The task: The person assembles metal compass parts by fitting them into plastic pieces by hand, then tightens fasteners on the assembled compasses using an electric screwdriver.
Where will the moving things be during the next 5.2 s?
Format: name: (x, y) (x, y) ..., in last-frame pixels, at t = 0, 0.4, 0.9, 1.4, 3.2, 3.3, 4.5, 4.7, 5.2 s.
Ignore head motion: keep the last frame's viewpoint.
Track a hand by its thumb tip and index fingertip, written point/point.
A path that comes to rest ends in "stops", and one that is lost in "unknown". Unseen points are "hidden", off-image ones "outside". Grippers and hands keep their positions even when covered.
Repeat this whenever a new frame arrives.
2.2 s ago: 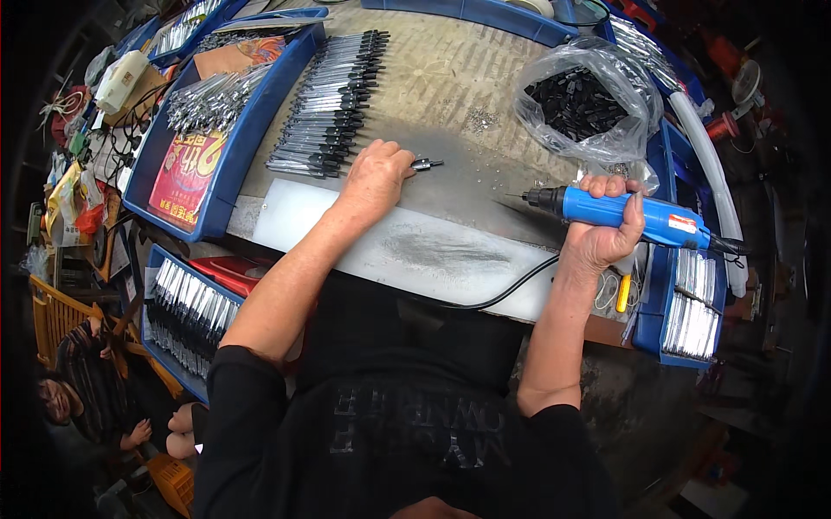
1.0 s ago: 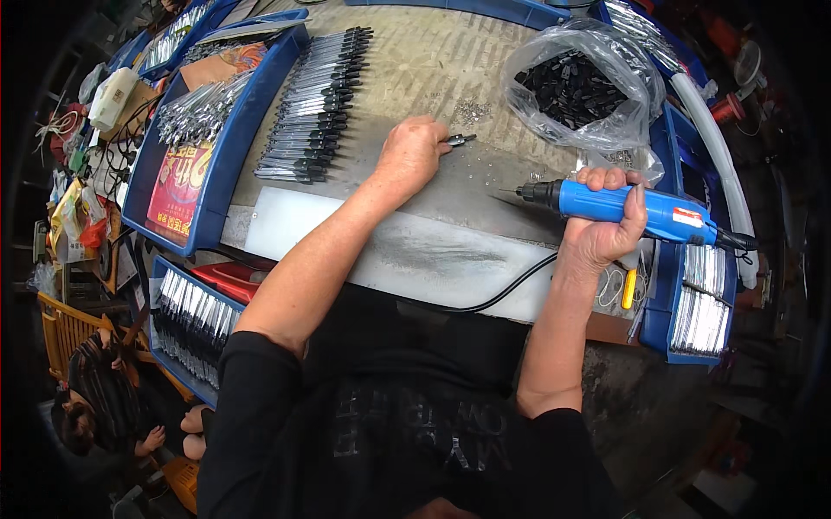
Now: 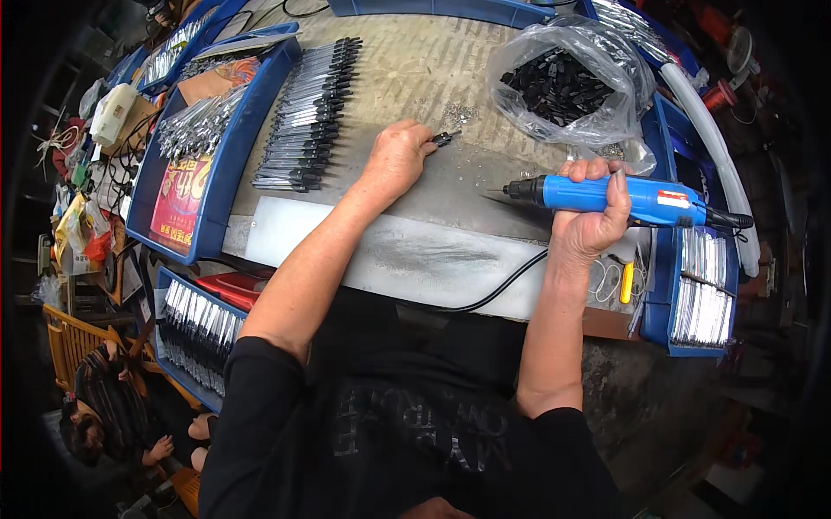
blue electric screwdriver: (623, 199) (624, 200) (622, 199) (615, 152) (530, 59) (530, 59) (537, 54) (572, 68) (578, 82)
metal compass with black plastic head: (438, 140) (442, 143) (443, 142) (449, 144) hidden hidden (456, 142) (454, 150) (458, 160)
right hand: (620, 175)/(615, 163) (622, 174)/(616, 163) (619, 175)/(613, 161) (582, 114)/(594, 103) (471, 58)/(490, 52) (472, 61)/(489, 51) (459, 64)/(489, 42) (491, 63)/(519, 48) (506, 76)/(524, 63)

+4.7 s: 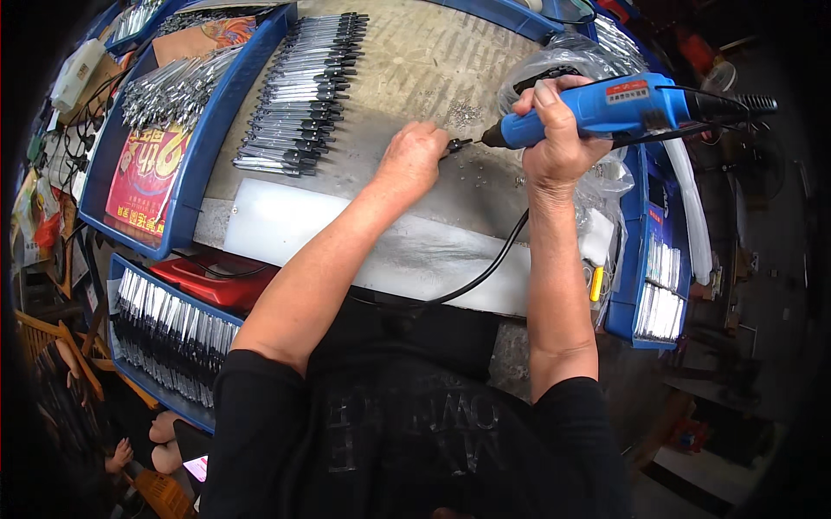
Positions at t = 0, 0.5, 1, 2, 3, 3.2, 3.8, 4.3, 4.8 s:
blue electric screwdriver: (608, 109) (608, 121) (608, 127) (605, 136) (571, 103) (568, 101) (558, 89) (527, 67) (611, 139)
metal compass with black plastic head: (451, 147) (452, 156) (446, 150) (451, 155) (449, 153) (450, 153) (452, 154) (454, 153) (432, 164)
right hand: (539, 85)/(561, 75) (548, 100)/(561, 89) (551, 106)/(564, 94) (549, 112)/(564, 104) (514, 92)/(526, 83) (508, 91)/(527, 83) (498, 83)/(514, 75) (469, 76)/(486, 68) (560, 111)/(575, 100)

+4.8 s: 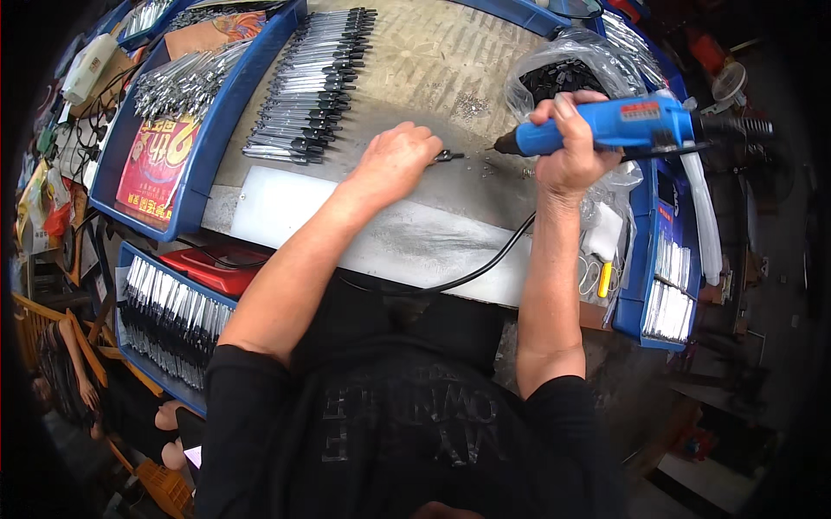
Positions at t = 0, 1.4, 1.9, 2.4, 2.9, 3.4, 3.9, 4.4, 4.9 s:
blue electric screwdriver: (615, 127) (618, 159) stops
metal compass with black plastic head: (440, 157) (407, 192) stops
metal compass with black plastic head: hidden hidden (329, 134) (435, 148) (439, 140) (460, 137) stops
left hand: (423, 155)/(424, 154) (292, 151)/(295, 137) (318, 144)/(321, 126) (424, 148)/(425, 141) (431, 146)/(427, 136) (453, 142)/(449, 133) stops
right hand: (563, 99)/(579, 89) (594, 138)/(607, 123) (595, 143)/(605, 124) (594, 136)/(603, 124) stops

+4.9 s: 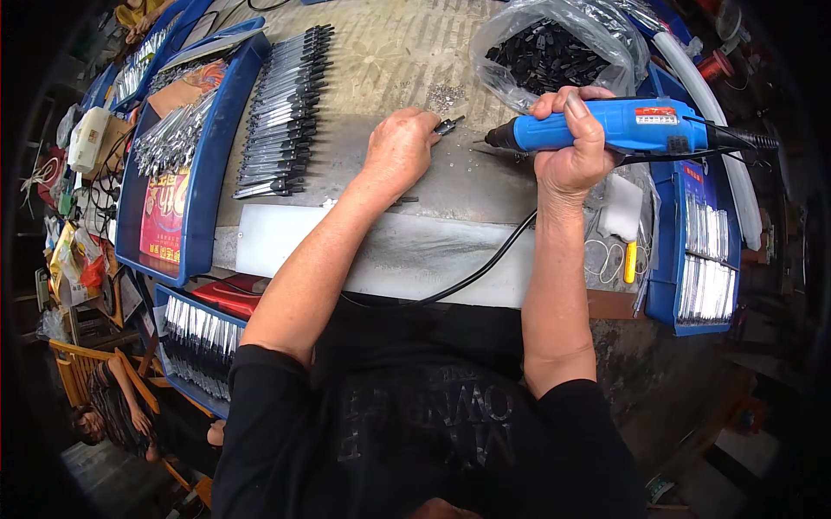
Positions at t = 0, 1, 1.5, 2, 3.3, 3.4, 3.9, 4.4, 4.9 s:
blue electric screwdriver: (612, 127) (597, 114) (601, 119) (603, 123) (602, 121) (602, 121) (568, 63) (545, 50) (536, 42)
right hand: (573, 97)/(583, 86) (553, 86)/(562, 73) (559, 92)/(570, 77) (564, 94)/(574, 80) (560, 93)/(570, 79) (561, 94)/(570, 81) (501, 52)/(523, 41) (477, 50)/(501, 37) (469, 47)/(491, 36)

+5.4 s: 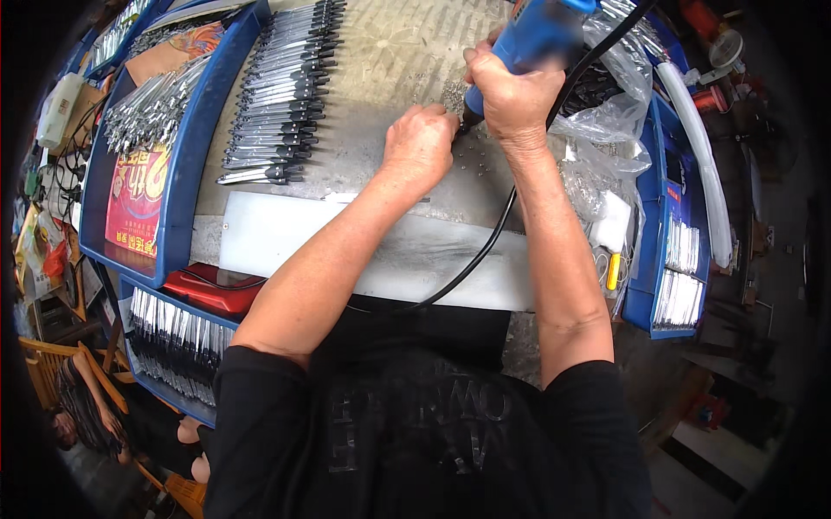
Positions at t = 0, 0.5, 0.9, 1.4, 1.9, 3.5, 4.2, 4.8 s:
blue electric screwdriver: (532, 39) (606, 81) (622, 110) (618, 116) (613, 115) (619, 132) (618, 133) (596, 105)
metal compass with black plastic head: (460, 130) (455, 127) (453, 152) (459, 151) (459, 149) (449, 145) (457, 148) (459, 147)
left hand: (439, 138)/(450, 131) (445, 131)/(445, 126) (441, 158)/(436, 150) (443, 156)/(440, 154) (442, 153)/(442, 151) (439, 150)/(433, 144) (431, 152)/(434, 153) (435, 152)/(440, 153)
right hand: (471, 50)/(489, 39) (531, 62)/(556, 48) (548, 89)/(575, 72) (549, 96)/(570, 83) (547, 95)/(564, 81) (558, 110)/(573, 95) (558, 111)/(571, 98) (535, 87)/(545, 76)

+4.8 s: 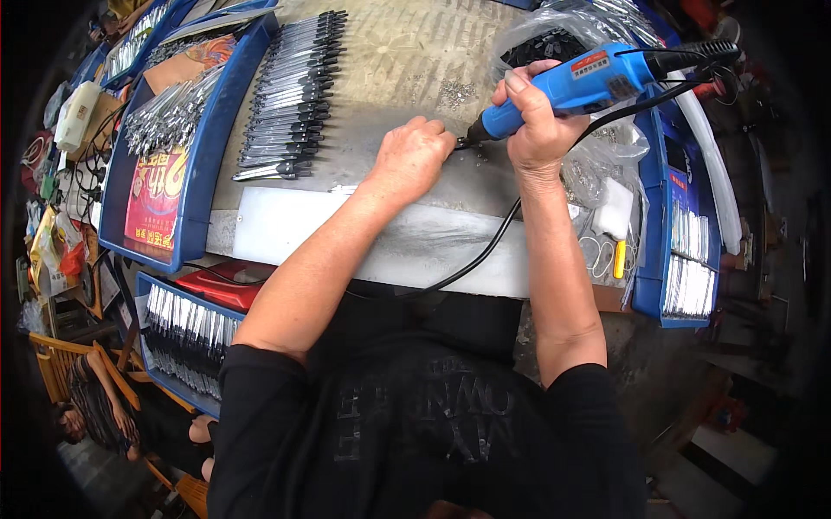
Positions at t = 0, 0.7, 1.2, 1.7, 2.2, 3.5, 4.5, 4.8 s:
blue electric screwdriver: (579, 86) (578, 82) (575, 78) (510, 47) (585, 109) (616, 156) (624, 164) (621, 168)
metal compass with black plastic head: (460, 143) (461, 142) (462, 142) (462, 143) (462, 141) (392, 176) stops
metal compass with black plastic head: hidden hidden hidden hidden hidden hidden (360, 137) (423, 138)
right hand: (518, 74)/(529, 65) (511, 74)/(530, 61) (511, 73)/(528, 60) (458, 57)/(474, 52) (502, 90)/(541, 71) (599, 133)/(607, 121) (602, 141)/(614, 124) (600, 144)/(614, 128)

